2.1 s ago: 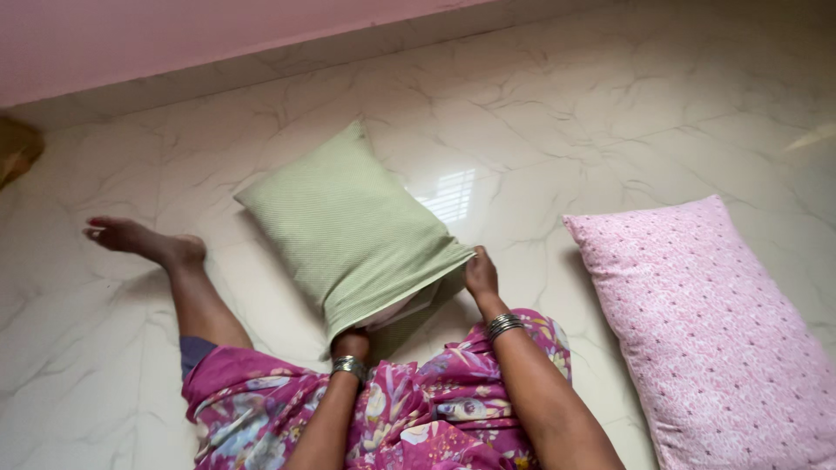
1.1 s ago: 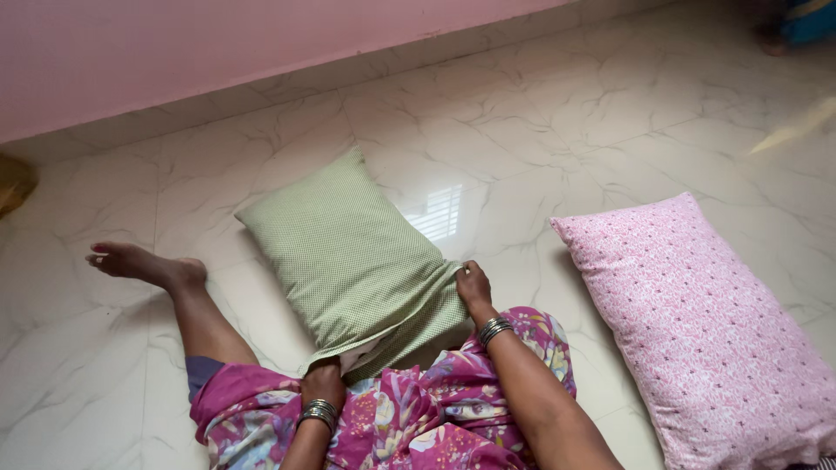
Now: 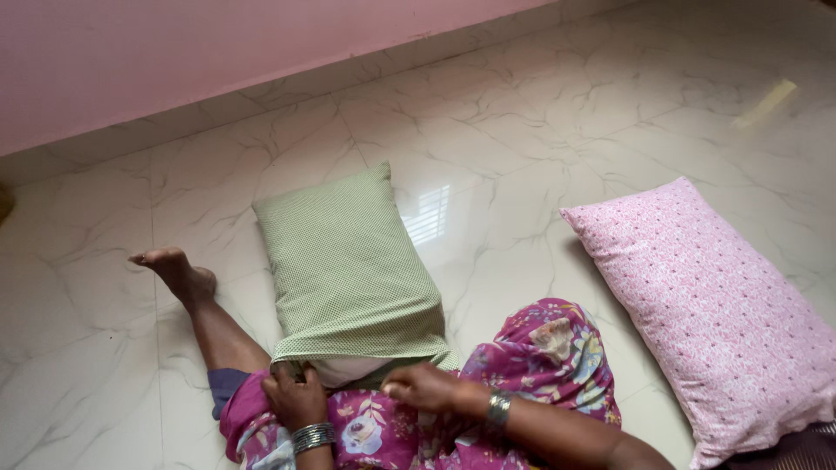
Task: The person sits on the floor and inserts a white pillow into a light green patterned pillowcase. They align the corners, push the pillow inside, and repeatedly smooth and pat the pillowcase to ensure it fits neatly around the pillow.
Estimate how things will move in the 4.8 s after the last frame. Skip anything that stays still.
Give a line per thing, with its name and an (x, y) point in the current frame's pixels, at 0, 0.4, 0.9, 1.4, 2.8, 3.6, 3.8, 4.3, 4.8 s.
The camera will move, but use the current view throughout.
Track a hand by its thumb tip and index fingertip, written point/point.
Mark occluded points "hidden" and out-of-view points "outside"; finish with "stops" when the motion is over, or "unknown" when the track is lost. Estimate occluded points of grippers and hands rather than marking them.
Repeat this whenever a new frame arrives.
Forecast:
pillow in light green checked pillowcase: (350, 272) (349, 274) (353, 266) (365, 259) (397, 316) (396, 318) (398, 318) (376, 305) (377, 310)
left hand: (306, 369)/(284, 363) (294, 369)/(281, 358) (309, 365)/(292, 339) (332, 360)/(337, 355) (333, 314)/(309, 295) (321, 331)/(283, 320) (316, 334)/(276, 340) (255, 343)/(259, 348) (279, 359)/(254, 337)
right hand: (390, 386)/(388, 385) (329, 387)/(327, 369) (338, 373)/(336, 345) (347, 372)/(348, 362) (460, 243)/(467, 225) (442, 272)/(468, 254) (473, 271)/(503, 265) (459, 235)/(462, 227) (482, 264)/(486, 255)

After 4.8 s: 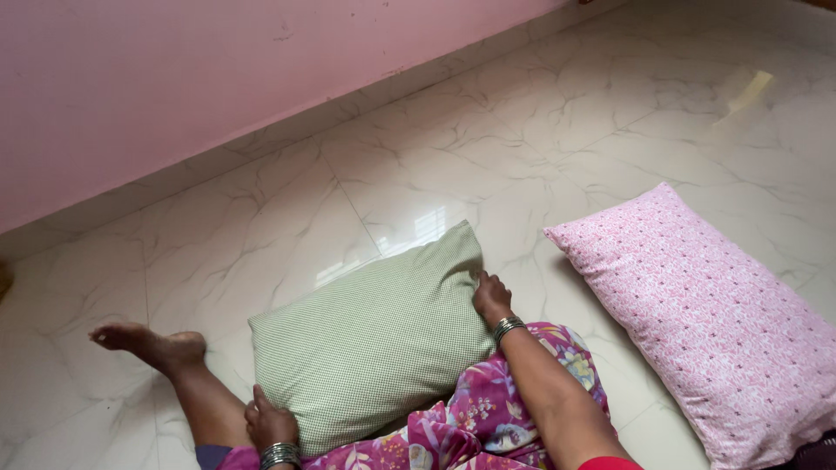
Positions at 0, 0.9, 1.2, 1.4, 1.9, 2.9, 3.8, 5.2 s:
pillow in light green checked pillowcase: (372, 343) (375, 349) (372, 343) (376, 346) (380, 340) (374, 352) (378, 347) (389, 340)
left hand: (277, 405)/(250, 384) (290, 361)/(254, 363) (286, 368)/(253, 367) (282, 374)/(257, 363) (347, 321)/(336, 306) (274, 372)/(247, 374) (342, 362)/(314, 343) (279, 402)/(249, 397)
right hand: (474, 284)/(477, 274) (447, 292)/(468, 277) (448, 289)/(471, 290) (456, 305)/(472, 312) (360, 338)/(357, 315) (455, 288)/(473, 280) (404, 331)/(416, 301) (457, 300)/(461, 274)

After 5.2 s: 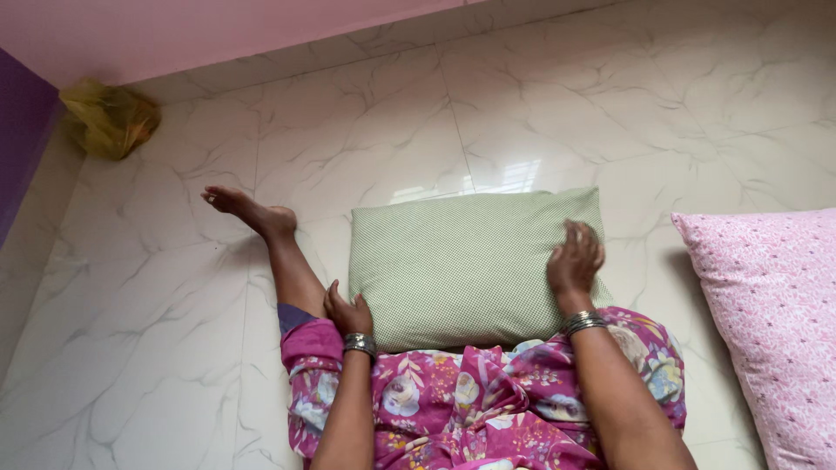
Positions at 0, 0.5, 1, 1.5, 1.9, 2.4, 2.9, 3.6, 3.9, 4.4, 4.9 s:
pillow in light green checked pillowcase: (470, 269) (472, 266) (468, 273) (467, 271) (465, 277) (466, 268) (463, 254) (461, 255) (464, 270) (482, 267) (480, 255)
left hand: (359, 293)/(336, 281) (428, 262)/(410, 239) (398, 255)/(369, 239) (392, 265)/(365, 249) (379, 289)/(356, 274) (448, 297)/(439, 267) (391, 278)/(366, 259) (374, 292)/(363, 307) (338, 312)/(355, 301) (376, 255)/(376, 234) (422, 285)/(400, 261)
right hand: (552, 249)/(565, 223) (472, 250)/(480, 227) (543, 207)/(562, 199) (555, 210)/(547, 217) (551, 240)/(564, 222) (458, 293)/(461, 263) (538, 233)/(558, 215) (548, 247)/(552, 260) (590, 247)/(569, 246) (546, 211)/(539, 200) (493, 264)/(507, 235)

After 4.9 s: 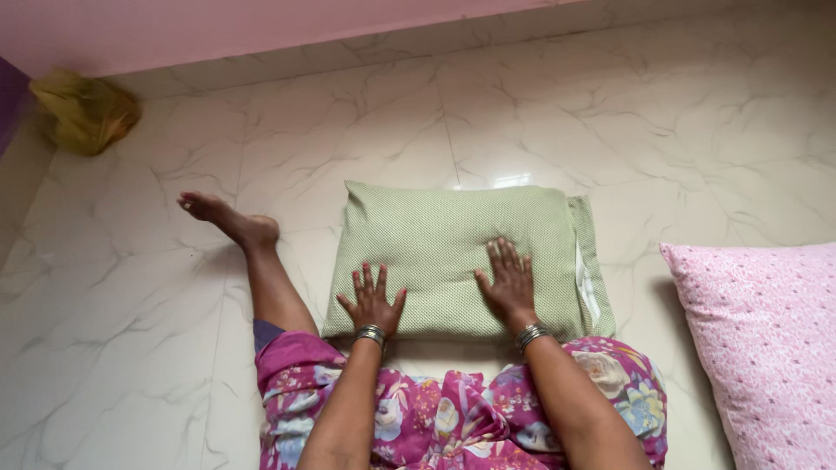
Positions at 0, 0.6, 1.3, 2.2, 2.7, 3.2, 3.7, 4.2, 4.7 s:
pillow in light green checked pillowcase: (464, 262) (459, 264) (447, 258) (466, 301) (443, 278) (453, 268) (448, 268) (443, 279) (435, 274)
left hand: (404, 290)/(381, 264) (366, 307)/(327, 295) (353, 302)/(360, 306) (366, 254)/(369, 235) (416, 261)/(406, 233) (416, 284)/(407, 256) (418, 285)/(406, 257) (405, 292)/(392, 266) (344, 303)/(314, 308)
right hand: (477, 273)/(492, 244) (559, 266)/(579, 275) (535, 284)/(545, 274) (645, 215)/(662, 193) (519, 248)/(528, 229) (416, 286)/(415, 257) (500, 209)/(520, 196) (539, 256)/(562, 255) (526, 259)/(552, 274)

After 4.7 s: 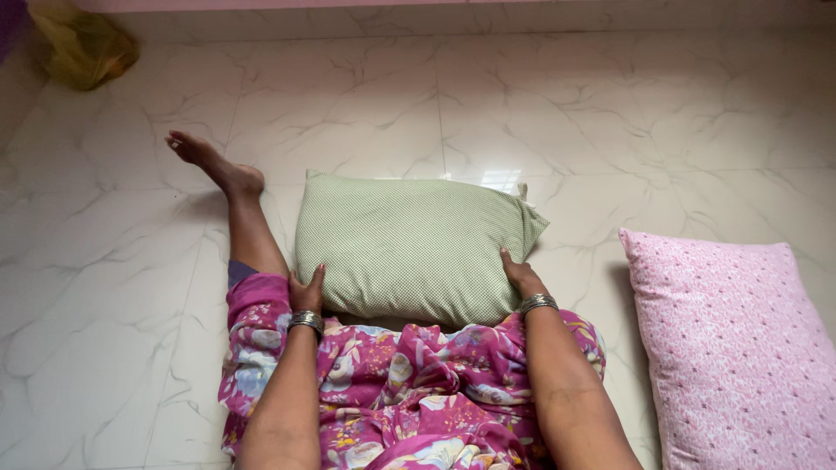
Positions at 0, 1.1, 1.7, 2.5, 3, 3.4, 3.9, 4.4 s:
pillow in light green checked pillowcase: (414, 251) (435, 237) (431, 236) (430, 265) (426, 265) (421, 269) (428, 271) (431, 269)
left hand: (323, 266)/(294, 268) (359, 269)/(349, 245) (341, 278)/(309, 268) (412, 237)/(396, 216) (381, 223)/(362, 209) (348, 236)/(323, 225) (333, 258)/(303, 252) (340, 275)/(305, 264)
right hand: (501, 247)/(525, 266) (509, 241)/(527, 221) (503, 250)/(537, 245) (404, 263)/(410, 236) (460, 213)/(477, 200) (479, 215)/(505, 209) (513, 246)/(545, 259) (517, 267)/(536, 283)

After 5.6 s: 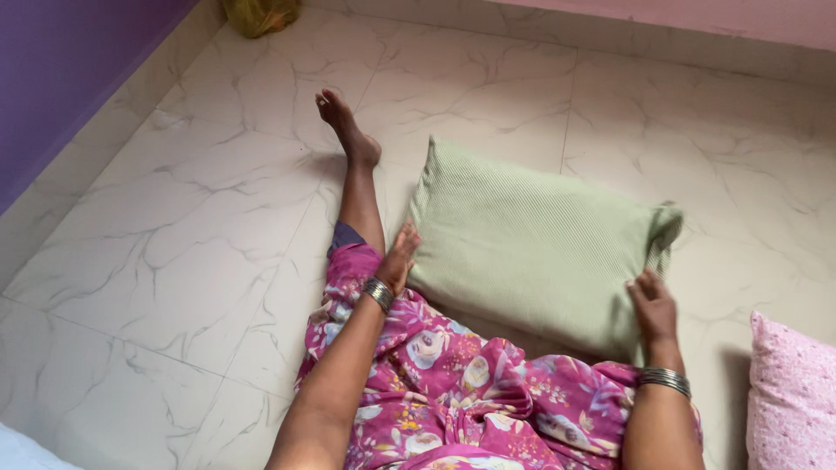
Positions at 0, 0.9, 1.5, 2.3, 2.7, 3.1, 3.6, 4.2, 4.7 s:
pillow in light green checked pillowcase: (533, 253) (532, 273) (531, 274) (521, 272) (519, 274) (521, 271) (511, 272) (509, 277) (525, 298)
left hand: (406, 237)/(408, 222) (415, 275)/(389, 253) (504, 257)/(496, 231) (493, 267)/(489, 237) (492, 268)/(486, 236) (457, 262)/(436, 233) (424, 264)/(387, 245) (379, 249)/(397, 250) (345, 243)/(356, 237)
right hand: (632, 276)/(648, 260) (637, 321)/(652, 321) (500, 270)/(506, 246) (592, 239)/(619, 237) (623, 282)/(647, 297) (619, 289)/(643, 309) (605, 294)/(636, 311) (647, 293)/(631, 290) (719, 342)/(702, 311)

